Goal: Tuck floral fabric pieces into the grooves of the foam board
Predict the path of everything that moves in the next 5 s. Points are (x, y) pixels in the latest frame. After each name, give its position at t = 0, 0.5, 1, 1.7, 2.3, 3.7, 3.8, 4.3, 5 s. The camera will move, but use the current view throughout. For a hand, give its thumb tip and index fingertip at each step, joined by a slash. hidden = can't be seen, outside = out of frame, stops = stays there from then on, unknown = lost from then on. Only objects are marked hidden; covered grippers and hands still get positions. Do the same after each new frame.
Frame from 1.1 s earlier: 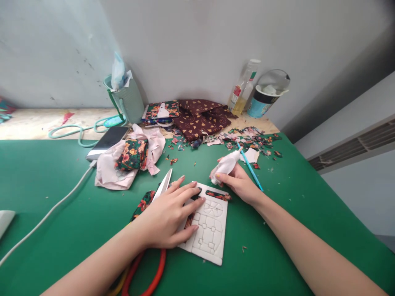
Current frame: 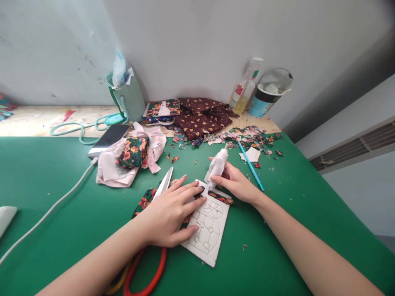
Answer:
white foam board with fabric inlays: (202, 222) (203, 222) (202, 222) (202, 222) (202, 222) (202, 219) (202, 219) (203, 220) (200, 214)
white wrapped glue bottle: (217, 166) (217, 166) (218, 166) (220, 166) (223, 166) (212, 177) (213, 176) (220, 170) (238, 163)
right hand: (211, 177)/(208, 160) (211, 177)/(208, 160) (211, 178)/(209, 161) (213, 176)/(212, 161) (215, 174)/(216, 160) (207, 186)/(210, 191) (208, 185)/(210, 190) (210, 179)/(215, 184) (222, 169)/(224, 166)

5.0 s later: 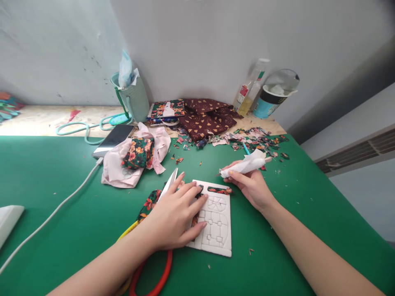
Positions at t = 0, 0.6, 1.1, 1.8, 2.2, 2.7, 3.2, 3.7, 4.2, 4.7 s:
white foam board with fabric inlays: (207, 217) (202, 211) (204, 212) (204, 212) (204, 212) (204, 212) (204, 212) (204, 212) (202, 210) (197, 211)
scissors with red and yellow handles: (154, 224) (154, 224) (154, 224) (154, 216) (153, 207) (178, 171) (188, 162) (191, 157) stops
green floral fabric scrap: (151, 203) (151, 203) (151, 203) (169, 208) (169, 202) (192, 175) (201, 168) (207, 163) stops
left hand: (205, 224)/(209, 199) (208, 230)/(212, 197) (171, 253)/(200, 200) (147, 268)/(157, 203) (151, 245)/(155, 199) (170, 196)/(183, 166) (181, 177)/(193, 157) (199, 163)/(198, 155) (219, 228)/(217, 190) (211, 232)/(217, 192)
right hand: (228, 171)/(230, 168) (229, 171)/(230, 169) (230, 172)/(229, 170) (229, 172)/(229, 171) (229, 173)/(229, 171) (230, 173)/(230, 170) (230, 173)/(230, 171) (230, 172)/(230, 170) (233, 168)/(236, 161) (231, 178)/(232, 169)

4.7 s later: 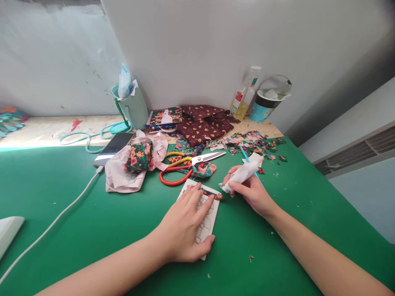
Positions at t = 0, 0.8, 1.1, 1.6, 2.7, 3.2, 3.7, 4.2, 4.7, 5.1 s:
white foam board with fabric inlays: (195, 217) (194, 218) (193, 218) (193, 218) (193, 219) (193, 219) (193, 219) (193, 219) (191, 217) (188, 213)
white wrapped glue bottle: (242, 173) (238, 179) (237, 181) (238, 182) (238, 178) (238, 179) (238, 176) (237, 176) (240, 175) (235, 178)
right hand: (228, 183)/(229, 173) (221, 188)/(226, 187) (221, 190)/(225, 189) (221, 190)/(226, 188) (223, 187)/(227, 178) (223, 187)/(227, 180) (224, 185)/(227, 177) (224, 186)/(226, 178) (226, 183)/(228, 174) (224, 188)/(227, 179)

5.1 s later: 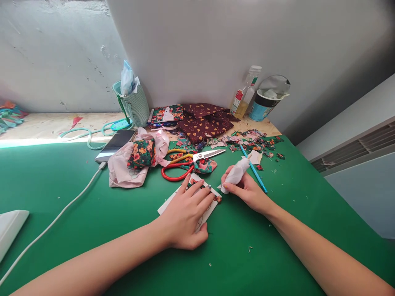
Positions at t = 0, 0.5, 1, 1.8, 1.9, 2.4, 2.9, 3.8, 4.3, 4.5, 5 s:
white foam board with fabric inlays: (190, 206) (190, 205) (190, 199) stops
white wrapped glue bottle: (236, 173) (237, 173) (233, 176) (231, 179) (231, 179) (232, 178) (228, 178) (223, 175) (222, 174) (221, 174) (235, 168)
left hand: (208, 227)/(218, 198) (205, 227)/(218, 202) (199, 225)/(218, 198) (200, 225)/(219, 197) (201, 224)/(220, 198) (204, 218)/(218, 197) (204, 216)/(218, 199) (202, 218)/(219, 201) (201, 218)/(220, 201) (201, 218)/(220, 201) (201, 216)/(213, 191)
right hand: (225, 183)/(227, 174) (227, 181)/(228, 171) (223, 186)/(226, 179) (221, 190)/(223, 184) (221, 190)/(223, 184) (223, 187)/(224, 180) (221, 188)/(217, 176) (219, 188)/(213, 178) (218, 185)/(211, 177) (217, 185)/(209, 175) (227, 175)/(223, 165)

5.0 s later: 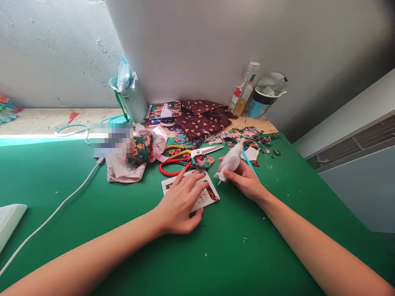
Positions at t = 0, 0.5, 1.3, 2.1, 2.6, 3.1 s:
white foam board with fabric inlays: (189, 192) (193, 194) (196, 190) (201, 218) stops
white wrapped glue bottle: (230, 162) (232, 180) (240, 177) stops
scissors with red and yellow handles: (187, 156) (187, 156) (187, 156) (189, 156) (184, 140) (210, 113)
green floral fabric scrap: (201, 162) (201, 162) (201, 162) (201, 162) (198, 158) (198, 145)
left hand: (198, 210)/(209, 186) (195, 210)/(191, 175) (197, 207)/(190, 166) (199, 205)/(196, 193) stops
right hand: (224, 170)/(220, 161) (232, 174)/(219, 171) (231, 177)/(220, 167) (174, 162)/(171, 161) (171, 140)/(150, 123) (212, 97)/(194, 80)

